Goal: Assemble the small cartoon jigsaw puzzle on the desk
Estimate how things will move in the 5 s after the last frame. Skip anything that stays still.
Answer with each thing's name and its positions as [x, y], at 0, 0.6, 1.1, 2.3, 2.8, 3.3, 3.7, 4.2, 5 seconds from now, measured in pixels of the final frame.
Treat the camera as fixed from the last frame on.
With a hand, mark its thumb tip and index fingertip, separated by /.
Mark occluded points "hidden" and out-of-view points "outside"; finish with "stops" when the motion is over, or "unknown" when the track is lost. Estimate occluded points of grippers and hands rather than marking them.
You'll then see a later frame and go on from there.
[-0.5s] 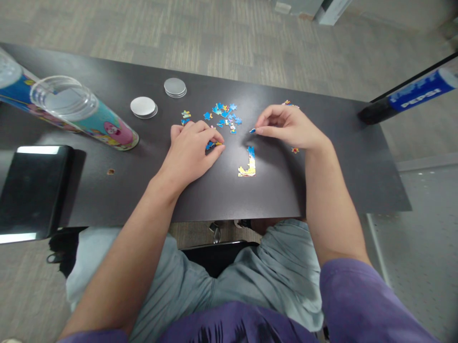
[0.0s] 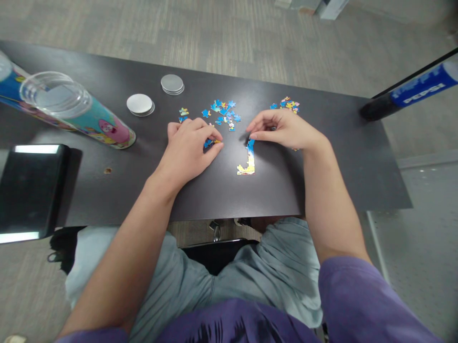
blue and white puzzle piece: [246, 135] [247, 136] [244, 133] [229, 136] [230, 135] [230, 141] [225, 152] [222, 146] [221, 144]
pale blue and pink puzzle piece: hidden hidden hidden hidden [229, 125] [232, 132] [231, 137] [231, 139] [232, 142]
left hand: [217, 143]/[219, 144] [217, 142]/[219, 144] [209, 138]/[212, 138] [199, 141]/[200, 126] [201, 138]/[211, 130] [223, 150]/[230, 147] [213, 143]/[224, 152] [219, 149]/[220, 145] [217, 148]/[218, 142]
right hand: [246, 142]/[249, 135] [243, 142]/[245, 131] [242, 148]/[245, 134] [233, 140]/[231, 134] [235, 131]/[227, 127] [235, 135]/[233, 131] [234, 141]/[235, 137] [234, 143]/[233, 138] [234, 149]/[233, 141]

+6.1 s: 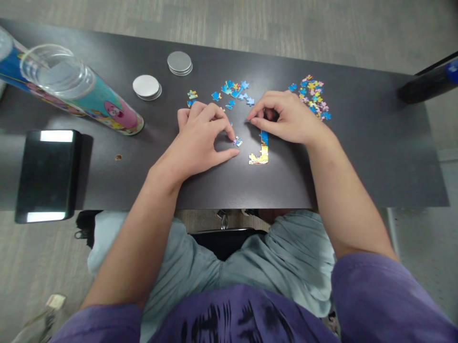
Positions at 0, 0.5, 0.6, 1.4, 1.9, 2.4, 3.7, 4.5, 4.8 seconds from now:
pale blue and pink puzzle piece: [238, 142] [236, 145] [236, 147] [246, 159] stops
left hand: [237, 150]/[232, 141] [232, 148]/[239, 144] [232, 151]/[239, 147] [250, 161]/[249, 160] [253, 162]/[249, 164] [248, 162]/[250, 163] [252, 167]/[247, 157] [261, 168]/[246, 164] [252, 164]/[247, 160]
right hand: [242, 129]/[249, 123] [242, 132]/[250, 122] [244, 131]/[250, 123] [248, 129]/[250, 126] [249, 125]/[250, 125] [248, 128]/[251, 126] [249, 130]/[254, 126] [254, 124]/[253, 125] [251, 124]/[251, 125]

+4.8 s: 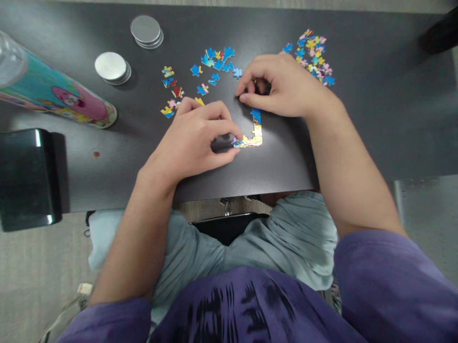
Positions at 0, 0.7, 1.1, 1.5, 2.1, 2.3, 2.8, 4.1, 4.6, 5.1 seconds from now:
red puzzle piece: [177, 93] [177, 93] [177, 93] [177, 93] [177, 93] [177, 93] [179, 95] [213, 133] [214, 135] [208, 142]
left hand: [244, 147]/[240, 143] [167, 108]/[175, 99] [183, 115]/[185, 104] [185, 116]/[193, 109] [180, 116]/[178, 100] [177, 114]/[179, 107] [182, 100]/[183, 93] [212, 134]/[212, 126] [210, 140]/[211, 137] [166, 120]/[166, 105]
right hand: [241, 101]/[241, 102] [240, 89]/[248, 93] [241, 87]/[249, 92] [250, 86]/[245, 86] [223, 89]/[220, 70] [222, 91]/[219, 74] [225, 91]/[220, 75] [223, 94]/[221, 80] [225, 97]/[224, 80] [226, 97]/[226, 83]

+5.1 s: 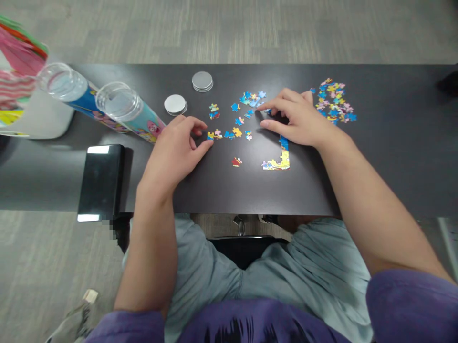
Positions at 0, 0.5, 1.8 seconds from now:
pink and yellow puzzle piece: [218, 133] [214, 136] [250, 159]
left hand: [206, 143]/[208, 132] [217, 140]/[217, 138] [251, 154]/[248, 151]
right hand: [257, 128]/[257, 116] [257, 127]/[257, 115] [248, 142]/[253, 135]

